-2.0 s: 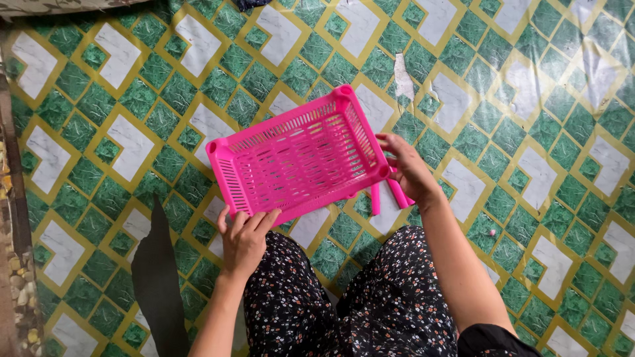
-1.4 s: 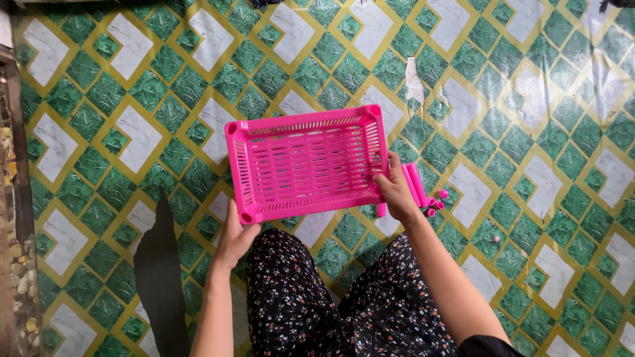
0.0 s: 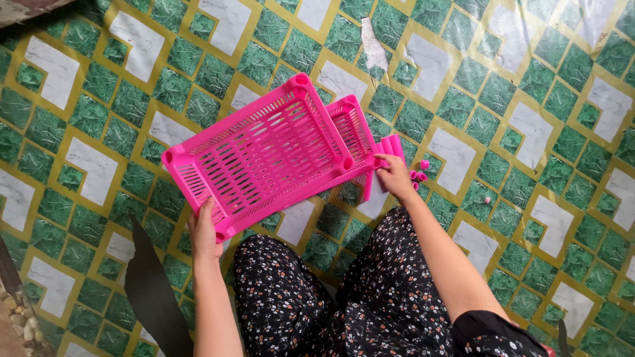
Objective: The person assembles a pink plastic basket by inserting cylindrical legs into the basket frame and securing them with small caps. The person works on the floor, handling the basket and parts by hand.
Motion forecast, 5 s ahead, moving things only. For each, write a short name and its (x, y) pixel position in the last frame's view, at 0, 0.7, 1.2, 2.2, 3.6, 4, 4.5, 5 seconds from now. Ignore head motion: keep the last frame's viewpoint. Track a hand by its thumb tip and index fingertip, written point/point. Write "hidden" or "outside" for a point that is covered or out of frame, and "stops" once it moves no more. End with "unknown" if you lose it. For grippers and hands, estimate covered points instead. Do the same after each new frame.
pink plastic basket tray: (258, 159) (255, 147) (211, 162) (209, 168) stops
pink plastic basket tray: (345, 139) (323, 158) (323, 158) (323, 158) (320, 167) (319, 164) (309, 169) (314, 172)
long pink tube leg: (368, 185) (375, 183) (393, 198) (415, 181) (396, 189) (394, 186) (375, 209) (382, 212)
long pink tube leg: (388, 149) (388, 149) (388, 149) (388, 149) (388, 149) (388, 149) (402, 157) (407, 142)
left hand: (209, 199)/(207, 190) (218, 195)/(217, 188) (204, 213)/(210, 211) (333, 187)/(330, 179) (368, 197)/(384, 180) (364, 196)/(381, 180) (351, 209)/(362, 194) (373, 165)/(360, 138)
right hand: (380, 170)/(376, 155) (369, 199)/(370, 191) (388, 212)/(389, 200) (405, 179)/(407, 174) (386, 188)/(393, 182) (394, 196)/(396, 178) (388, 186)/(394, 167) (398, 146)/(400, 143)

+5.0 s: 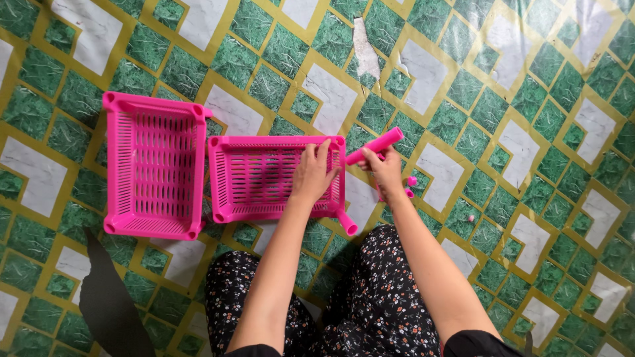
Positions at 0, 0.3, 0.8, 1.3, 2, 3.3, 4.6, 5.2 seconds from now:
pink plastic basket tray: (276, 178) (276, 178) (276, 178) (275, 177) (281, 146) (276, 169) (289, 170) (280, 167)
long pink tube leg: (346, 221) (347, 222) (349, 223) (340, 230) (243, 219) (199, 207) (206, 168) (247, 94)
long pink tube leg: (374, 146) (362, 140) (347, 141) (351, 151) (327, 216) (271, 248) (246, 243) (191, 168)
long pink tube leg: (361, 179) (361, 179) (361, 179) (361, 179) (383, 190) (387, 208) (376, 205) (321, 262)
left hand: (339, 169)/(326, 140) (344, 165)/(330, 130) (344, 164)/(328, 131) (345, 176)/(334, 138) (297, 211)/(328, 187) (330, 169)/(334, 146) (328, 192)/(348, 174) (286, 212)/(290, 205)
right hand: (365, 149)/(367, 146) (351, 143)/(356, 137) (340, 145)/(348, 140) (363, 156)/(364, 140) (368, 189)/(377, 179) (361, 160)/(363, 149) (384, 171)/(386, 156) (387, 185)/(397, 170)

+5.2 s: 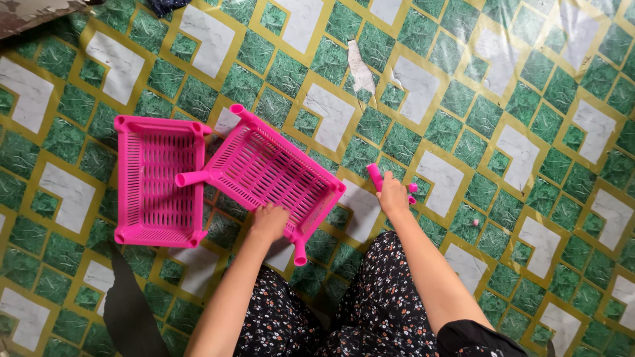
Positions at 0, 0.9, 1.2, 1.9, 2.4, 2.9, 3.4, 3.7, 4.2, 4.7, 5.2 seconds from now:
pink plastic basket tray: (161, 181) (161, 181) (161, 181) (161, 181) (161, 181) (161, 181) (161, 181) (168, 175) (148, 171) (246, 146) (331, 153)
pink plastic basket tray: (275, 178) (273, 172) (273, 170) (272, 170) (309, 184) (301, 187) (301, 177) (300, 180) (296, 189) (309, 214) (296, 181)
long pink tube leg: (244, 114) (250, 110) (249, 110) (252, 110) (360, 127) (379, 154) (385, 171) (383, 175) (381, 177) (377, 191) (396, 195)
long pink tube leg: (192, 178) (196, 172) (197, 173) (199, 171) (282, 117) (313, 110) (345, 103) (345, 107) (339, 106) (341, 93) (342, 81)
long pink tube leg: (300, 251) (304, 253) (305, 253) (307, 254) (269, 243) (244, 224) (237, 180) (239, 180) (230, 181) (229, 172) (227, 163)
long pink tube leg: (376, 178) (364, 184) (352, 189) (347, 188) (344, 253) (311, 266) (280, 244) (278, 247) (271, 257) (266, 260) (269, 233)
left hand: (281, 221)/(286, 215) (334, 207)/(331, 172) (333, 207)/(333, 173) (332, 206)/(336, 175) (333, 237)/(337, 238) (305, 274)/(315, 251) (202, 237)/(192, 229) (190, 230)/(185, 232) (168, 243)/(158, 239) (208, 251)/(195, 245) (272, 241)/(262, 234)
right hand: (378, 193)/(387, 178) (355, 184)/(359, 180) (344, 188)/(351, 185) (340, 189)/(348, 187) (359, 204)/(346, 186) (335, 214)/(334, 195) (319, 213)/(324, 194) (326, 212)/(327, 195) (327, 211)/(327, 201) (422, 163)/(408, 135) (438, 155)/(427, 148)

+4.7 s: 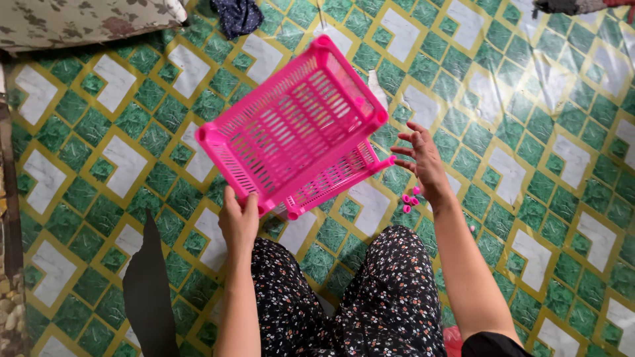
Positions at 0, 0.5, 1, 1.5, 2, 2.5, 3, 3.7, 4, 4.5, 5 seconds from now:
pink plastic basket tray: (293, 127) (351, 140) (407, 157) (393, 205) (370, 201) (335, 180) (368, 155) (410, 110) (363, 118) (330, 130) (321, 144)
pink plastic basket tray: (332, 178) (325, 169) (319, 161) (322, 144) (292, 97) (338, 94) (329, 90) (333, 124) (335, 164) stops
long pink tube leg: (385, 164) (401, 187) (412, 205) (373, 163) (324, 100) (371, 139) (358, 136) hidden hidden hidden hidden
long pink tube leg: (360, 114) (363, 107) (366, 100) (364, 105) (300, 37) (359, 57) (339, 54) hidden hidden hidden hidden
long pink tube leg: (267, 158) (272, 152) (277, 145) (269, 111) (213, 88) (255, 82) (233, 89) (263, 130) (268, 127) stops
long pink tube leg: (294, 213) (294, 213) (294, 213) (261, 183) (218, 159) (251, 164) (236, 170) (278, 193) (287, 188) stops
left hand: (253, 193)/(243, 191) (303, 192)/(295, 189) (322, 200)/(325, 202) (289, 181)/(279, 178) (254, 152)/(251, 150) (282, 163)/(279, 160) (269, 168)/(263, 164) (293, 194)/(287, 191) (290, 192)/(271, 179) (284, 186)/(276, 171) (278, 205)/(266, 196)
right hand: (417, 133)/(408, 125) (430, 141)/(423, 142) (481, 169)/(471, 163) (466, 194)/(459, 191) (432, 190)/(427, 191) (384, 177)/(383, 175) (419, 170)/(418, 170) (469, 144)/(467, 141) (436, 134)/(432, 131) (411, 140)/(404, 138) (395, 162)/(396, 157)

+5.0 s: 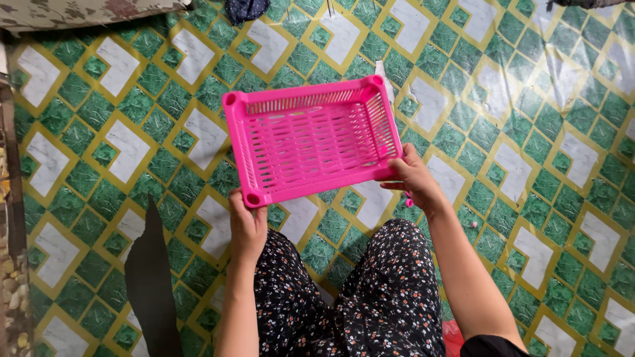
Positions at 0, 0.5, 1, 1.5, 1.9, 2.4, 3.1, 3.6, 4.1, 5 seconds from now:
pink plastic basket tray: (314, 139) (322, 150) (323, 162) (328, 153) (335, 158) (355, 153) (350, 184) (360, 179) (362, 126) (348, 136)
short pink foot peg: hidden hidden hidden hidden hidden (295, 179) hidden hidden (325, 206) (325, 206)
short pink foot peg: hidden hidden hidden (277, 97) (323, 107) (348, 96) (342, 154) (331, 176) (323, 191) (330, 187)
short pink foot peg: hidden hidden hidden hidden hidden hidden hidden hidden (342, 52) (325, 81)
left hand: (264, 201)/(251, 191) (245, 191)/(257, 191) (250, 187)/(261, 196) (268, 178)/(282, 199) (318, 180)/(320, 191) (288, 155)/(282, 177) (338, 152)/(336, 165) (338, 164)/(343, 182) (324, 187)/(320, 195) (322, 174)/(324, 174)
right hand: (390, 158)/(391, 153) (391, 168)/(389, 162) (379, 183)/(378, 170) (371, 175)/(378, 153) (324, 215)/(325, 187) (364, 200)/(370, 195) (359, 182)/(363, 149) (379, 149)/(367, 157) (397, 163)/(393, 140) (382, 185)/(372, 163)

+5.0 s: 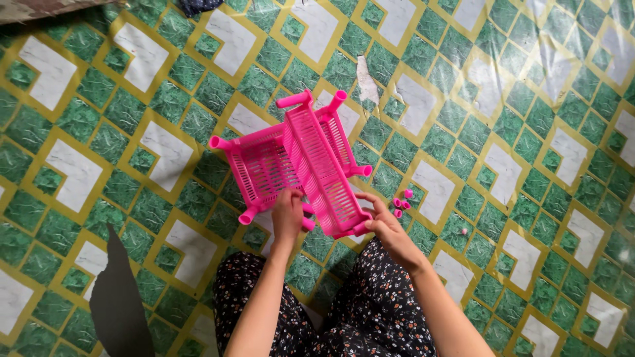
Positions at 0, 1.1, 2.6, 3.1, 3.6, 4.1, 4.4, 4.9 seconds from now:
pink plastic basket tray: (322, 167) (338, 223) (326, 242) (326, 271) (329, 255) (326, 206) (326, 207) (321, 199)
short pink foot peg: hidden (334, 244) (251, 241) hidden hidden hidden hidden hidden
short pink foot peg: (290, 101) (330, 141) (289, 189) (310, 229) (298, 256) (318, 256) hidden hidden
left hand: (296, 195)/(299, 194) (330, 255)/(328, 239) (234, 230)/(243, 226) (293, 238)/(290, 241) (287, 262)/(298, 266) (321, 255)/(310, 256) (319, 246)/(315, 241) (335, 283)/(324, 252)
right hand: (365, 226)/(353, 196) (349, 248)/(345, 220) (356, 312)/(357, 244) (350, 303)/(340, 257) (367, 240)/(351, 224) (321, 268)/(327, 259) (311, 278)/(313, 272) (302, 274)/(307, 267)

